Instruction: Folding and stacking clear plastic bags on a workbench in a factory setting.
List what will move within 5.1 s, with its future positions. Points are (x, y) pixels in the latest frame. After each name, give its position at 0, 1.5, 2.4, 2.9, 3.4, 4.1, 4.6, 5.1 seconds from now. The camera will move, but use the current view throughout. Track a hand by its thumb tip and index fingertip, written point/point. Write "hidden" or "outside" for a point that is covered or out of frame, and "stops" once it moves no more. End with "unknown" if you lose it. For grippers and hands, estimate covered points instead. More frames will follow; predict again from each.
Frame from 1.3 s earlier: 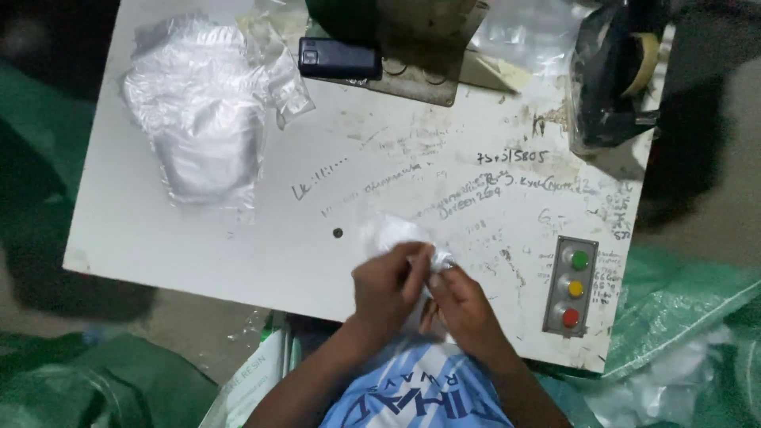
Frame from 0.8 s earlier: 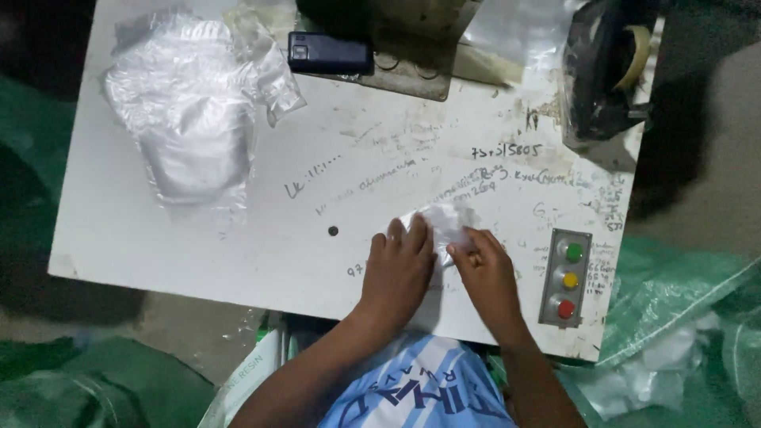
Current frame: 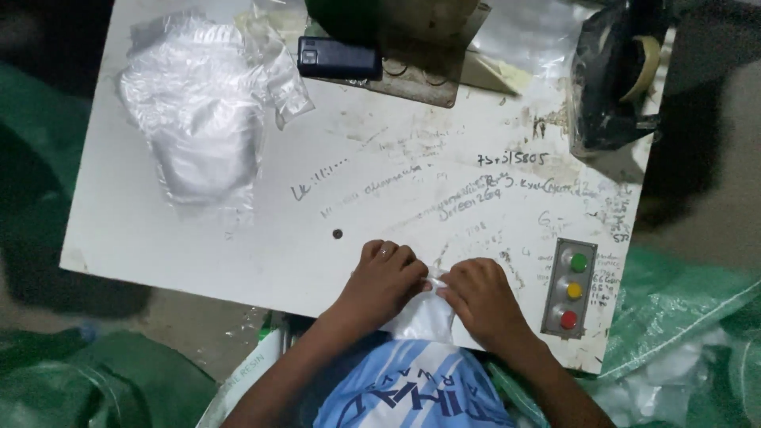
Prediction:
folded packet of clear plastic bags: (424, 311) (427, 253) (608, 265) hidden hidden hidden hidden hidden
left hand: (429, 285)/(420, 272) (438, 286)/(436, 289) (432, 252)/(418, 209) (402, 208)/(380, 153) (388, 167)/(361, 126) stops
right hand: (443, 293)/(439, 277) (592, 208)/(590, 226) (580, 271)/(583, 284) (663, 308)/(695, 297) (421, 209)/(450, 159) (423, 206)/(452, 159) (430, 208)/(457, 161) (431, 207)/(457, 162)

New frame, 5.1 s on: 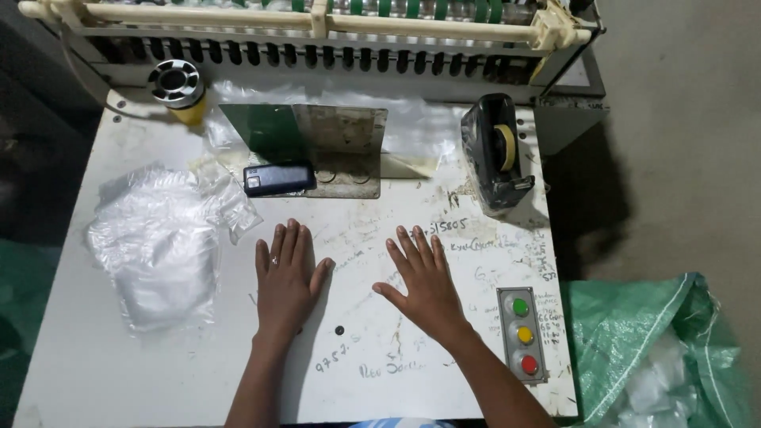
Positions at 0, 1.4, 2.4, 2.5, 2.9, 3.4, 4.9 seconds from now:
bundle of clear plastic bags: (419, 131) (419, 131) (402, 108) (417, 133) (468, 265) (396, 386) (402, 370)
bundle of clear plastic bags: (235, 109) (235, 109) (195, 74) (144, 77) (346, 294) (324, 277) (324, 277)
left hand: (332, 259)/(304, 229) (176, 105)/(206, 135) (221, 84)/(205, 90) (183, 87)/(154, 99) (330, 265)/(325, 245) (381, 427)/(370, 383) (177, 283)/(169, 310)
right hand: (371, 286)/(387, 243) (444, 107)/(436, 129) (414, 116)/(437, 106) (436, 155)/(446, 129) (490, 276)/(520, 266) outside/(416, 416) (390, 379)/(405, 354)

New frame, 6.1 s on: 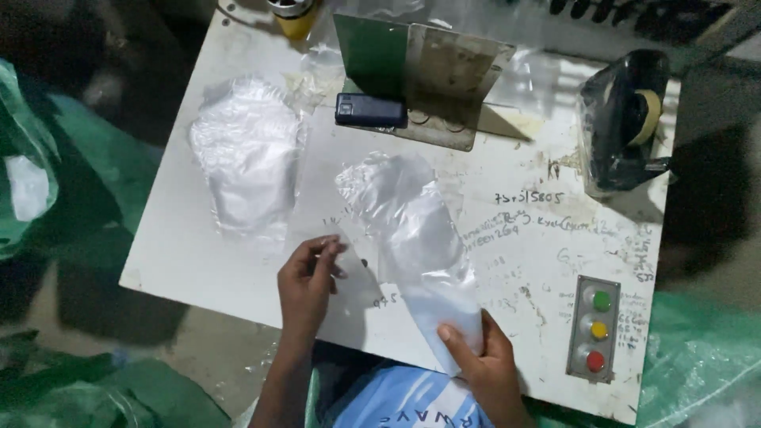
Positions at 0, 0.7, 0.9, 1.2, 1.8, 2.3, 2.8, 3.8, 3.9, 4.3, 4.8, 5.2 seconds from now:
bundle of clear plastic bags: (446, 319) (429, 333) (451, 339) (446, 334) (503, 327) (494, 336) (483, 354) (470, 349) (470, 354) (467, 353) (485, 346) (492, 288)
single clear plastic bag: (339, 267) (401, 298) (415, 302) (423, 289) (505, 325) (496, 334) (485, 351) (470, 345) (470, 350) (467, 350) hidden hidden
left hand: (342, 251)/(343, 250) (430, 295)/(423, 302) (458, 330)/(452, 320) (462, 313)/(458, 310) (494, 332)/(501, 308) (483, 306)/(497, 288) (484, 326)/(488, 326) (467, 322)/(462, 314) (464, 323)/(462, 315) (460, 320)/(455, 318) (480, 329)/(474, 324) (497, 311)/(491, 317)
right hand: (444, 327)/(453, 306) (433, 346)/(421, 297) (457, 327)/(459, 286) (451, 362)/(441, 319) (528, 324)/(527, 309) (476, 372)/(503, 343) (491, 362)/(529, 319) (486, 340)/(490, 323) (486, 338)/(487, 326) (485, 333)/(488, 331) (569, 271)/(578, 265) (662, 143)/(655, 165)

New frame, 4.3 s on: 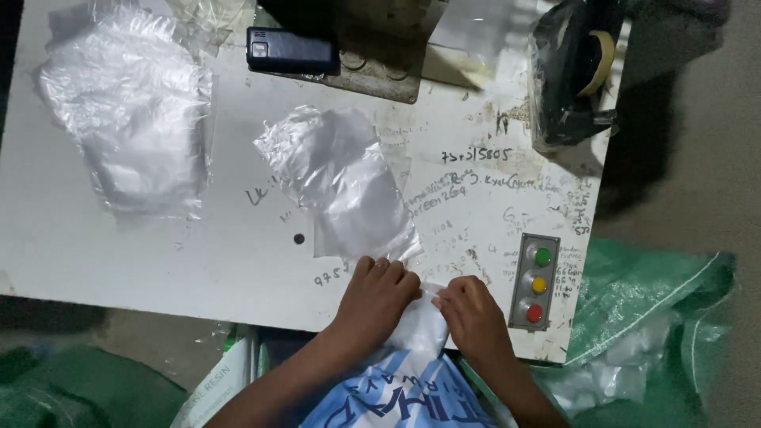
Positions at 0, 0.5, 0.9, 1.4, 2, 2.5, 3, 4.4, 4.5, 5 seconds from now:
bundle of clear plastic bags: (420, 319) (437, 318) (444, 259) (442, 252) (485, 300) (505, 245) stops
bundle of clear plastic bags: (340, 182) (340, 182) (340, 182) (340, 182) (340, 182) (340, 182) (396, 205) (436, 282) (435, 283) (435, 299)
left hand: (412, 289)/(407, 287) (432, 307)/(426, 302) (449, 286)/(443, 294) (456, 291)/(454, 295) (450, 289)/(442, 276) (319, 204)/(271, 188) (369, 250)/(352, 228) (200, 226)/(199, 228) (160, 195)/(148, 197) (247, 215)/(207, 208)
right hand: (438, 300)/(441, 296) (521, 236)/(529, 228) (619, 95)/(609, 119) (575, 235)/(570, 258) (497, 295)/(495, 282) (397, 288)/(418, 242) (429, 263)/(457, 216) (415, 303)/(419, 289) (415, 309)/(426, 282) (421, 309)/(446, 278)

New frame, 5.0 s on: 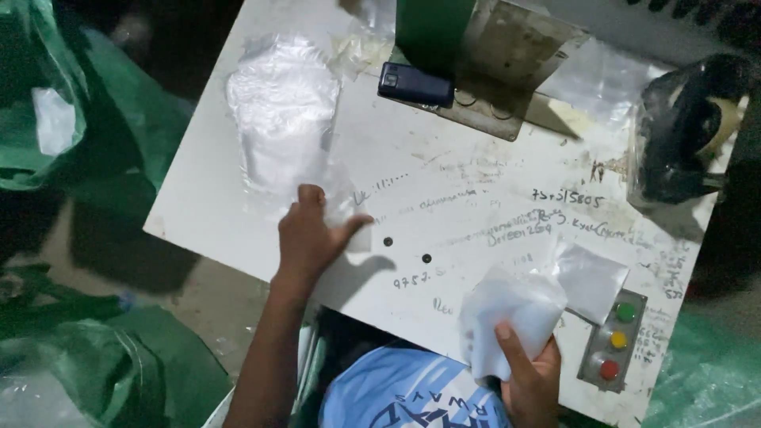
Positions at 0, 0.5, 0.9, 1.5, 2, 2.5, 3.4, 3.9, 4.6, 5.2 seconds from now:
bundle of clear plastic bags: (511, 316) (501, 317) (516, 309) (503, 322) (497, 318) (485, 323) (477, 294) (467, 291) (462, 334) (453, 328)
single clear plastic bag: (333, 204) (389, 245) (450, 291) (433, 236) (472, 301) (468, 292) (474, 296) (464, 292) (457, 334) (449, 330)
left hand: (354, 209)/(322, 198) (385, 242)/(388, 258) (433, 281)/(445, 291) (423, 279)/(406, 276) (455, 263)/(455, 280) (487, 298)/(480, 292) (469, 304)/(475, 268) (458, 276)/(459, 274) (462, 314)/(460, 296) (448, 298)/(445, 296)
right hand: (501, 320)/(524, 300) (488, 318)/(509, 295) (498, 319)/(505, 294) (482, 323)/(488, 295) (476, 319)/(486, 304) (492, 303)/(494, 277) (482, 294)/(488, 283) (455, 351)/(457, 316) (474, 331)/(496, 285) (476, 310)/(477, 303)

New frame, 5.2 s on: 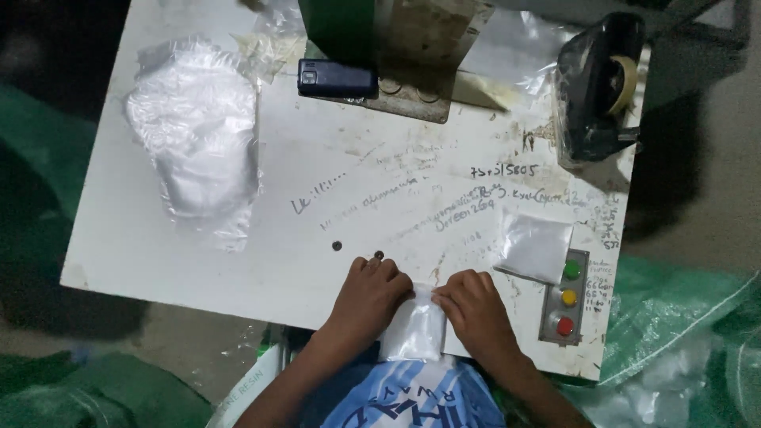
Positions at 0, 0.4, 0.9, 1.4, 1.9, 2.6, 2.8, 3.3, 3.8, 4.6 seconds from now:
bundle of clear plastic bags: (534, 247) (534, 247) (534, 247) (534, 247) (534, 247) (538, 262) (693, 278) hidden hidden hidden
bundle of clear plastic bags: (414, 323) (416, 326) (413, 286) (423, 272) (481, 312) (547, 256) (701, 274) hidden hidden hidden
left hand: (407, 291)/(405, 290) (415, 302)/(410, 301) (414, 302)/(410, 304) (441, 304)/(433, 309) (460, 295)/(459, 293) (447, 287)/(444, 285) (446, 286)/(445, 280) (444, 289)/(440, 285) (451, 282)/(449, 278) (448, 282)/(447, 280)
right hand: (437, 298)/(437, 290) (460, 285)/(460, 275) (639, 108)/(629, 125) (574, 226)/(564, 244) (473, 295)/(480, 273) (555, 259)/(564, 244) (694, 296)/(741, 300) (688, 352)/(645, 353) (696, 313)/(667, 296) unknown

